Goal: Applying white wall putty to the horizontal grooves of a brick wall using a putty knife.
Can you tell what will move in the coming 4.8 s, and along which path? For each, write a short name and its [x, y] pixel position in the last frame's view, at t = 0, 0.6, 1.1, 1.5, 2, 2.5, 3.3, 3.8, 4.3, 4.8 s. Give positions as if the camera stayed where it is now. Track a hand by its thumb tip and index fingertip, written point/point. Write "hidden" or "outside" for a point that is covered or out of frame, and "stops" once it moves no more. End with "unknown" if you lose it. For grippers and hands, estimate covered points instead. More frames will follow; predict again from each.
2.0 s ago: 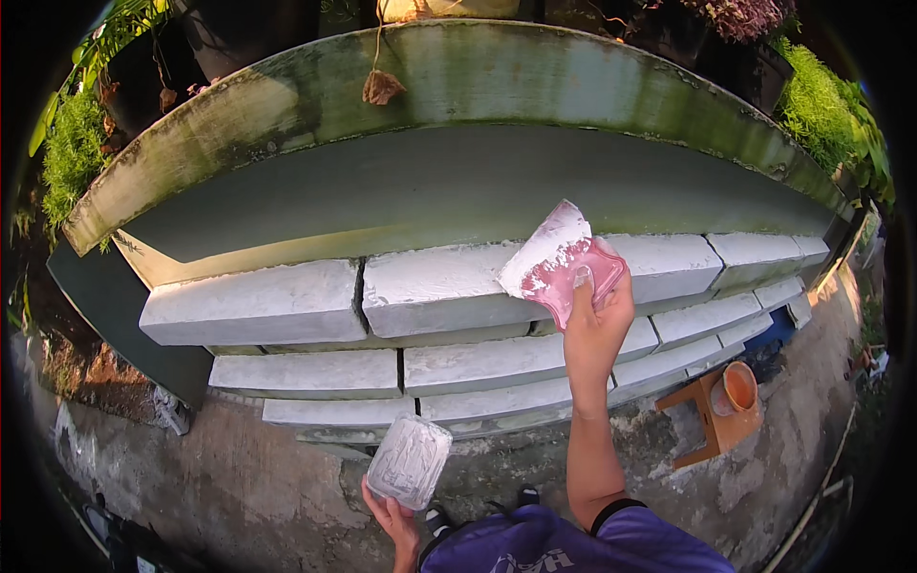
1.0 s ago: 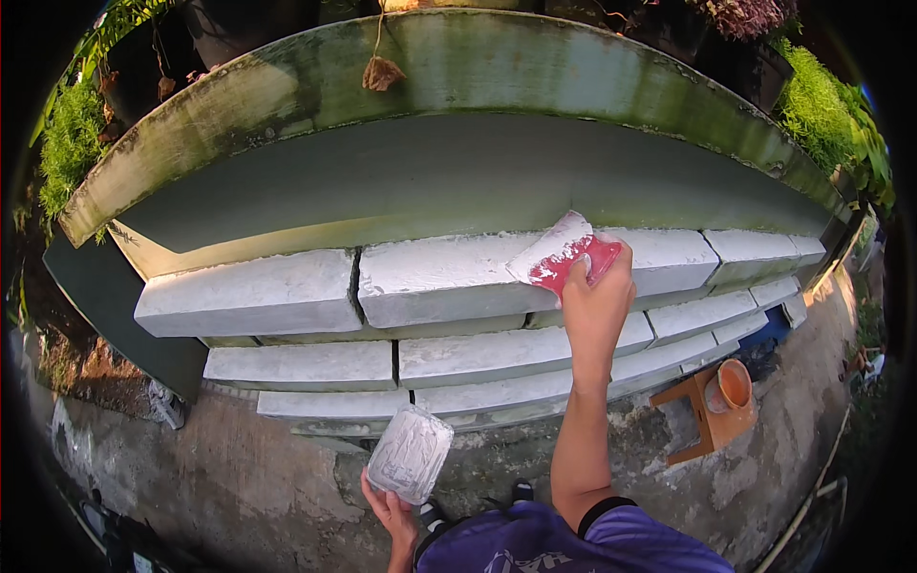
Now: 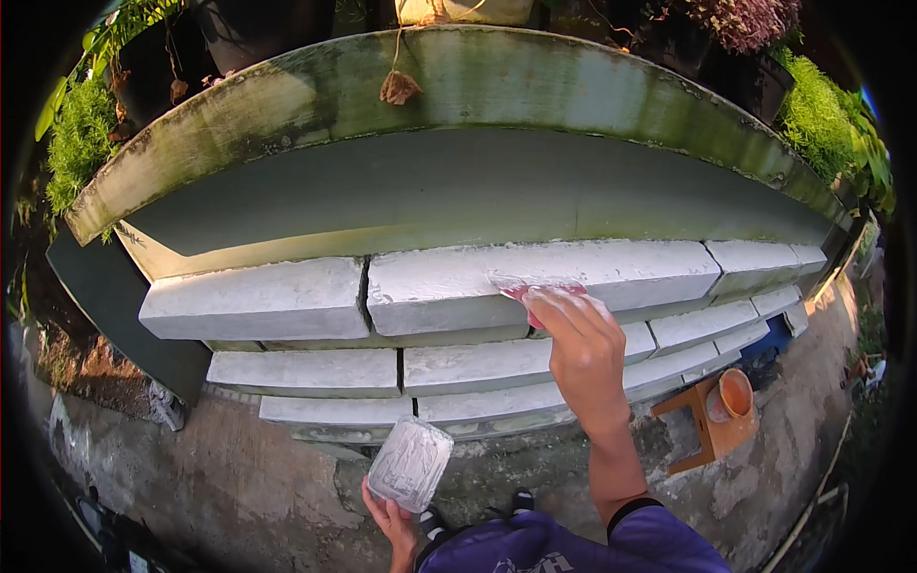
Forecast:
red plastic putty knife: [539, 291] [402, 295] [522, 265] [504, 273] [591, 280] [618, 276] [601, 311] [607, 296] [602, 282] [593, 283]
clear plastic tub of white putty: [410, 464] [411, 465] [403, 468] [420, 456] [427, 459] [457, 456] [458, 474] [456, 470] [456, 460] [451, 455]
left hand: [388, 500]/[365, 476] [387, 500]/[363, 478] [381, 502]/[358, 480] [393, 490]/[370, 466] [401, 491]/[377, 469] [434, 490]/[408, 467] [446, 512]/[411, 497] [443, 508]/[408, 493] [437, 498]/[405, 481] [427, 486]/[399, 466]
right hand: [547, 325]/[529, 300] [385, 346]/[374, 325] [494, 298]/[487, 275] [504, 319]/[491, 297] [587, 316]/[579, 295] [624, 310]/[614, 294] [597, 346]/[592, 331] [604, 335]/[601, 320] [601, 324]/[598, 308] [605, 319]/[590, 306]

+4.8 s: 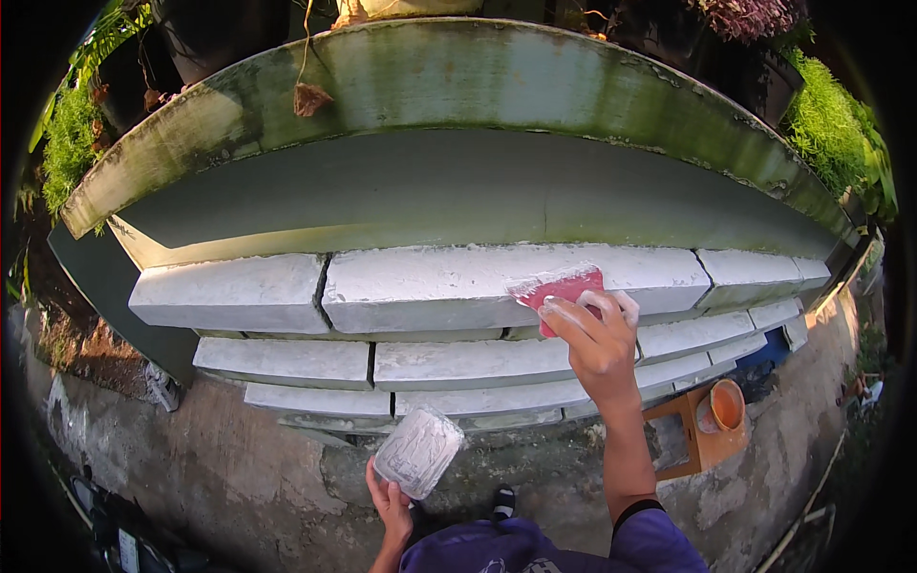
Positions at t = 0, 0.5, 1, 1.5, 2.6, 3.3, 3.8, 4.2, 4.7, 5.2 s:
red plastic putty knife: [560, 292] [576, 296] [585, 307] [595, 311] [579, 291] [585, 293] [586, 290] [585, 290] [594, 307] [592, 306]
right hand: [572, 332]/[554, 317] [589, 329]/[568, 316] [600, 338]/[579, 324] [607, 334]/[587, 323] [594, 321]/[572, 311] [602, 329]/[582, 315] [601, 324]/[581, 311] [602, 323]/[584, 311] [608, 332]/[589, 323] [626, 297]/[625, 285]

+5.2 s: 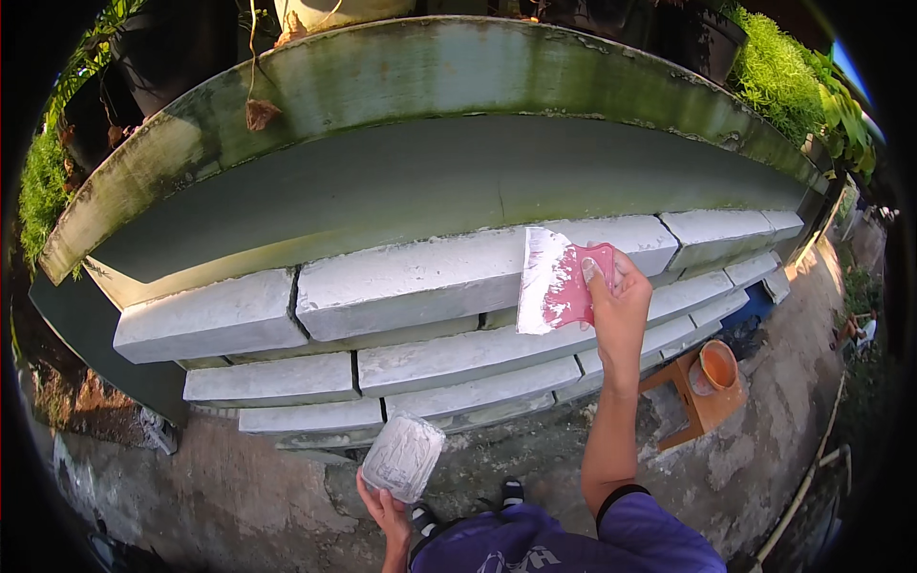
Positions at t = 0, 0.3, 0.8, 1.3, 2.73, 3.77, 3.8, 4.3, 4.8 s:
red plastic putty knife: [560, 281] [558, 287] [614, 259] [594, 262] [598, 257] [597, 266] [599, 267] [588, 260] [589, 270]
clear plastic tub of white putty: [403, 458] [404, 458] [404, 458] [407, 459] [418, 460] [420, 457] [421, 457] [420, 453] [411, 452]
left hand: [381, 490]/[357, 470] [383, 491]/[358, 470] [382, 489]/[360, 469] [383, 490]/[361, 470] [399, 490]/[372, 471] [399, 487]/[372, 468] [400, 487]/[373, 468] [400, 485]/[373, 467] [393, 483]/[367, 465]
right hand: [592, 267]/[589, 256] [577, 259]/[576, 266] [618, 237]/[616, 238] [605, 285]/[580, 273] [601, 291]/[587, 285] [603, 293]/[587, 285] [603, 293]/[587, 286] [600, 290]/[581, 281] [594, 300]/[580, 289]

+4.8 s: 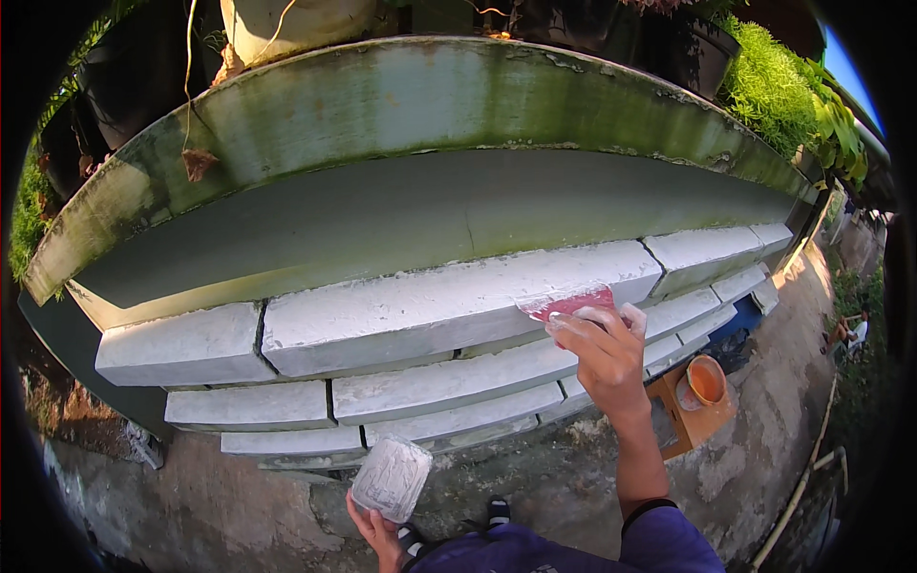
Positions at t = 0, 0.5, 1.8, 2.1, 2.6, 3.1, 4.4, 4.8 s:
red plastic putty knife: [567, 304] [572, 294] [570, 291] [559, 293] [524, 309] [608, 299] [648, 305] [688, 287]
clear plastic tub of white putty: [390, 478] [393, 479] [389, 480] [389, 479] [387, 482] [394, 478] [495, 463] [510, 438]
left hand: [372, 509]/[346, 490] [373, 506]/[357, 493] [370, 511]/[347, 491] [371, 511]/[348, 491] [368, 514]/[349, 499] [376, 504]/[354, 492] [473, 495]/[447, 476] [485, 465]/[462, 443]
right hand: [573, 335]/[558, 325] [568, 329]/[558, 321] [579, 319]/[563, 310] [565, 327]/[550, 317] [521, 343]/[509, 332] [593, 340]/[592, 326] [659, 281]/[653, 279] [699, 265]/[694, 256]

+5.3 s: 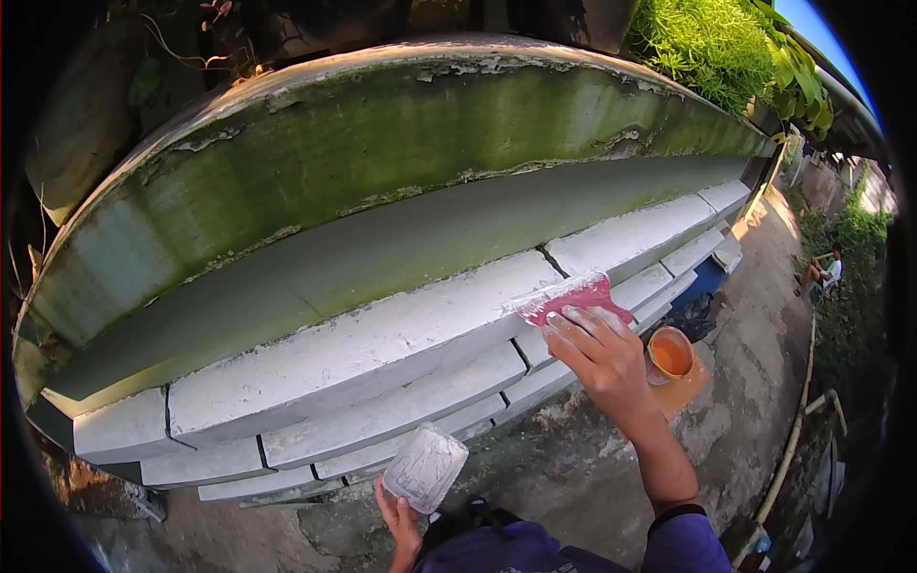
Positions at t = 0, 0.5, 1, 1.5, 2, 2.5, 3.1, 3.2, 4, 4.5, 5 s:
red plastic putty knife: [567, 301] [570, 307] [577, 295] [542, 313] [578, 279] [577, 296] [549, 315] [581, 297] [481, 315] [347, 366] [273, 365]
clear plastic tub of white putty: [424, 468] [429, 474] [437, 465] [449, 468] [451, 473] [455, 470] [452, 468] [450, 470] [451, 470] [423, 484] [398, 500]
left hand: [401, 498]/[378, 477] [405, 501]/[382, 479] [420, 497]/[393, 480] [423, 499]/[399, 481] [423, 501]/[403, 480] [423, 498]/[403, 476] [421, 499]/[399, 476] [422, 499]/[399, 477] [423, 501]/[400, 483] [405, 517]/[380, 500] [380, 534]/[357, 519]
right hand: [556, 354]/[548, 338] [569, 354]/[562, 340] [571, 338]/[568, 325] [536, 358]/[535, 346] [581, 318]/[571, 309] [579, 327]/[573, 317] [553, 355]/[545, 345] [579, 331]/[571, 320] [492, 350]/[471, 344] [377, 381]/[349, 381] [275, 398]/[261, 397]

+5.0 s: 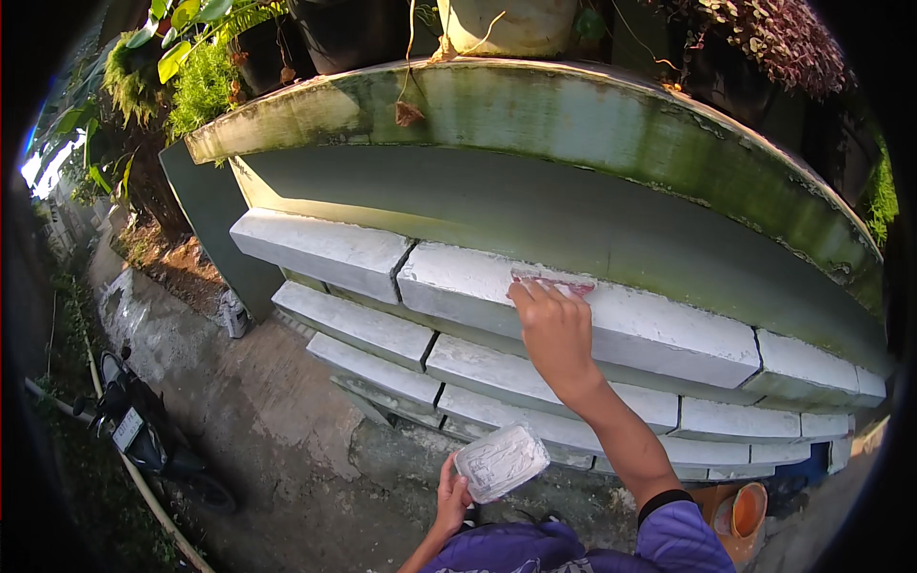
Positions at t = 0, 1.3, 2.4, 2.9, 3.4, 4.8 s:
red plastic putty knife: [553, 284] [699, 411] [691, 453] [680, 450] [652, 462] [661, 453]
clear plastic tub of white putty: [502, 463] [544, 460] [661, 453] [661, 450] [643, 461] [638, 464]
left hand: [462, 478]/[452, 454] [502, 462]/[502, 436] [629, 456]/[624, 422] [633, 463]/[625, 428] [604, 454]/[602, 425] [601, 464]/[599, 430]
right hand: [533, 308]/[523, 299] [712, 427]/[721, 414] [698, 464]/[707, 454] [684, 462]/[695, 455] [659, 473]/[670, 472] [670, 470]/[679, 475]

